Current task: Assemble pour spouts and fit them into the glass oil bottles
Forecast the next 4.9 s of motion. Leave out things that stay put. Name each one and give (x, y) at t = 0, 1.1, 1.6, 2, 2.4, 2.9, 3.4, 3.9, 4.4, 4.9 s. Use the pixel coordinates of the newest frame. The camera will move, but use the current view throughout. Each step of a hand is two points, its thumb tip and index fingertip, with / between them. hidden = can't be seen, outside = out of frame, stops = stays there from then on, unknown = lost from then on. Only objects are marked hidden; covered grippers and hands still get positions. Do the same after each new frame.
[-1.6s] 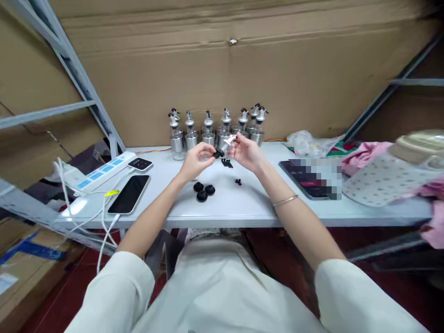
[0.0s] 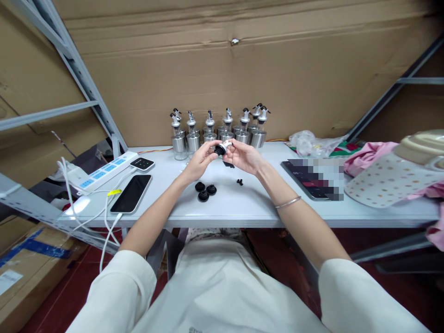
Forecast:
silver pour spout: (226, 144) (220, 145) (220, 145) (221, 147) hidden hidden hidden (219, 164) (218, 165) (218, 150)
round black spout stopper: (220, 150) (217, 151) (217, 151) (218, 151) (217, 153) (217, 157) (217, 158) (218, 160) (218, 160) (220, 155)
left hand: (218, 154)/(222, 143) (216, 156)/(221, 145) (217, 156)/(221, 145) (219, 157)/(220, 143) (217, 158)/(218, 149) (214, 162)/(212, 160) (214, 163)/(211, 165) (215, 165)/(208, 166) (213, 166)/(208, 167) (220, 164)/(216, 156)

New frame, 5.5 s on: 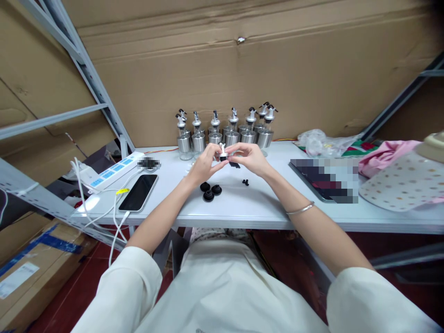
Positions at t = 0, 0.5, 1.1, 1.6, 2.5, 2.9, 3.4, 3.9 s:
silver pour spout: (223, 151) (222, 159) (224, 161) (224, 160) (225, 158) (227, 158) stops
small black spout lever: hidden (237, 165) (241, 167) (229, 155) stops
left hand: (226, 162)/(222, 154) (222, 164)/(225, 161) (226, 170)/(224, 146) (227, 170)/(225, 145) (228, 167)/(228, 147) (228, 166)/(230, 147) (229, 168)/(231, 151) (227, 169)/(230, 151)
right hand: (226, 158)/(225, 155) (240, 166)/(237, 168) (246, 170)/(246, 169) (230, 159)/(233, 158) (229, 160)/(232, 157) (233, 156)/(226, 154) (233, 161)/(228, 158) (231, 161)/(227, 162)

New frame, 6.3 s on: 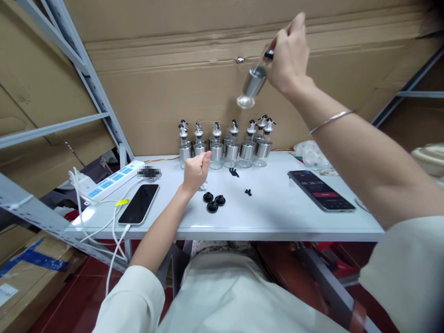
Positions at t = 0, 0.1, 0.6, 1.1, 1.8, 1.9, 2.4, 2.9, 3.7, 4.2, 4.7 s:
silver pour spout: hidden hidden hidden hidden (240, 147) (240, 148) (239, 153) (261, 126) (252, 129) (251, 126) (251, 126)
round black spout stopper: hidden (282, 43) (237, 144) (253, 149) (240, 154) (240, 155) (239, 158) (258, 136) (251, 136) (250, 132) (250, 132)
small black spout lever: hidden hidden hidden hidden hidden hidden hidden (262, 117) (252, 121) stops
glass oil bottle with steel sleeve: hidden (257, 74) (223, 166) (233, 174) (233, 179) (234, 179) (233, 181) (243, 160) (246, 155) (247, 151) (246, 150)
left hand: (209, 154)/(203, 169) (207, 154)/(203, 168) (225, 162)/(212, 139) (236, 177)/(224, 145) (240, 180)/(232, 147) (240, 180)/(232, 148) (240, 181)/(231, 149) (218, 159)/(208, 140) (186, 160)/(169, 153) (189, 164)/(176, 150) (190, 164)/(176, 151)

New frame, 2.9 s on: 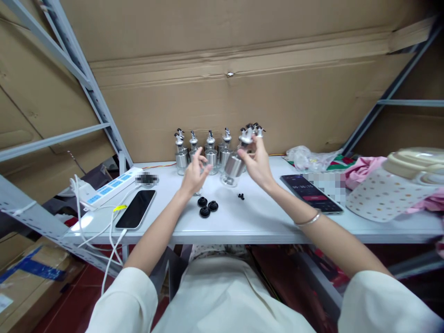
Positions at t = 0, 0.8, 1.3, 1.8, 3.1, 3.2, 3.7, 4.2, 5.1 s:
glass oil bottle with steel sleeve: (234, 166) (238, 162) (237, 159) stops
silver pour spout: hidden hidden hidden hidden hidden hidden hidden (196, 178) (215, 170)
left hand: (211, 165)/(202, 147) (183, 166)/(167, 160) (186, 170)/(174, 157) (187, 170)/(174, 158) (195, 176)/(193, 173) (195, 178)/(193, 174) (191, 182)/(197, 176) (191, 180)/(198, 179) (216, 175)/(216, 175)
right hand: (237, 150)/(244, 135) (241, 159)/(244, 140) (245, 162)/(241, 154) (244, 165)/(244, 151) (247, 161)/(244, 158) (242, 168)/(240, 167) (239, 182)/(237, 179) stops

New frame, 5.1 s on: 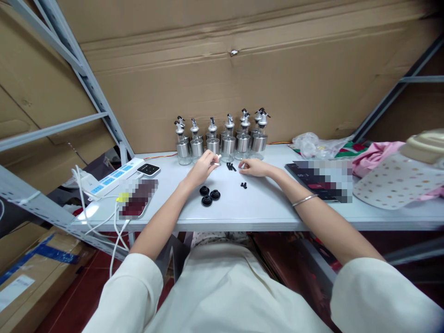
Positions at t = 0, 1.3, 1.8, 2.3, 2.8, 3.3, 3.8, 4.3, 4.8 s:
tiny black spout plug: (242, 185) (242, 185) (242, 185) (242, 185) (242, 185) (242, 185) (242, 184) (234, 178) (235, 179)
right hand: (240, 171)/(239, 169) (223, 153)/(223, 157) (223, 153)/(223, 156) (225, 152)/(225, 156) (224, 154)/(225, 158) (237, 176)/(239, 176) (241, 184)/(241, 184) (234, 177)/(234, 178) (238, 181)/(233, 180)

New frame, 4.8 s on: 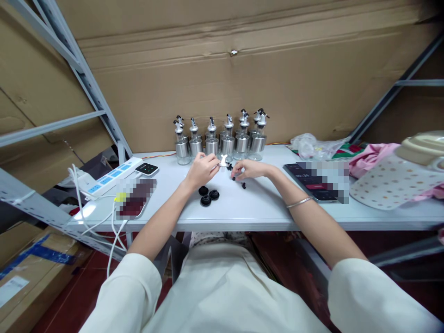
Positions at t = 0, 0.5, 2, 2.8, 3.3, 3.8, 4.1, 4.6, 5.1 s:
silver pour spout: (223, 160) (223, 161) (225, 162) (225, 162) (225, 160) (225, 162) (225, 163) (234, 152) (233, 154)
tiny black spout plug: (234, 179) (235, 180) (228, 155) (228, 155) (229, 155) (230, 156) (230, 156) (239, 146) (238, 147)
left hand: (219, 164)/(218, 168) (219, 164)/(218, 168) (220, 166)/(219, 168) (219, 164)/(219, 167) (219, 164)/(219, 166) (219, 164)/(220, 167) (220, 165)/(220, 167) (198, 165)/(198, 166) (202, 175)/(197, 178)
right hand: (237, 181)/(232, 180) (237, 182)/(232, 181) (230, 153)/(228, 153) (229, 154)/(228, 154) (230, 150)/(224, 157) (228, 153)/(225, 159) (229, 154)/(225, 159) (238, 143)/(237, 153) (236, 144)/(235, 154)

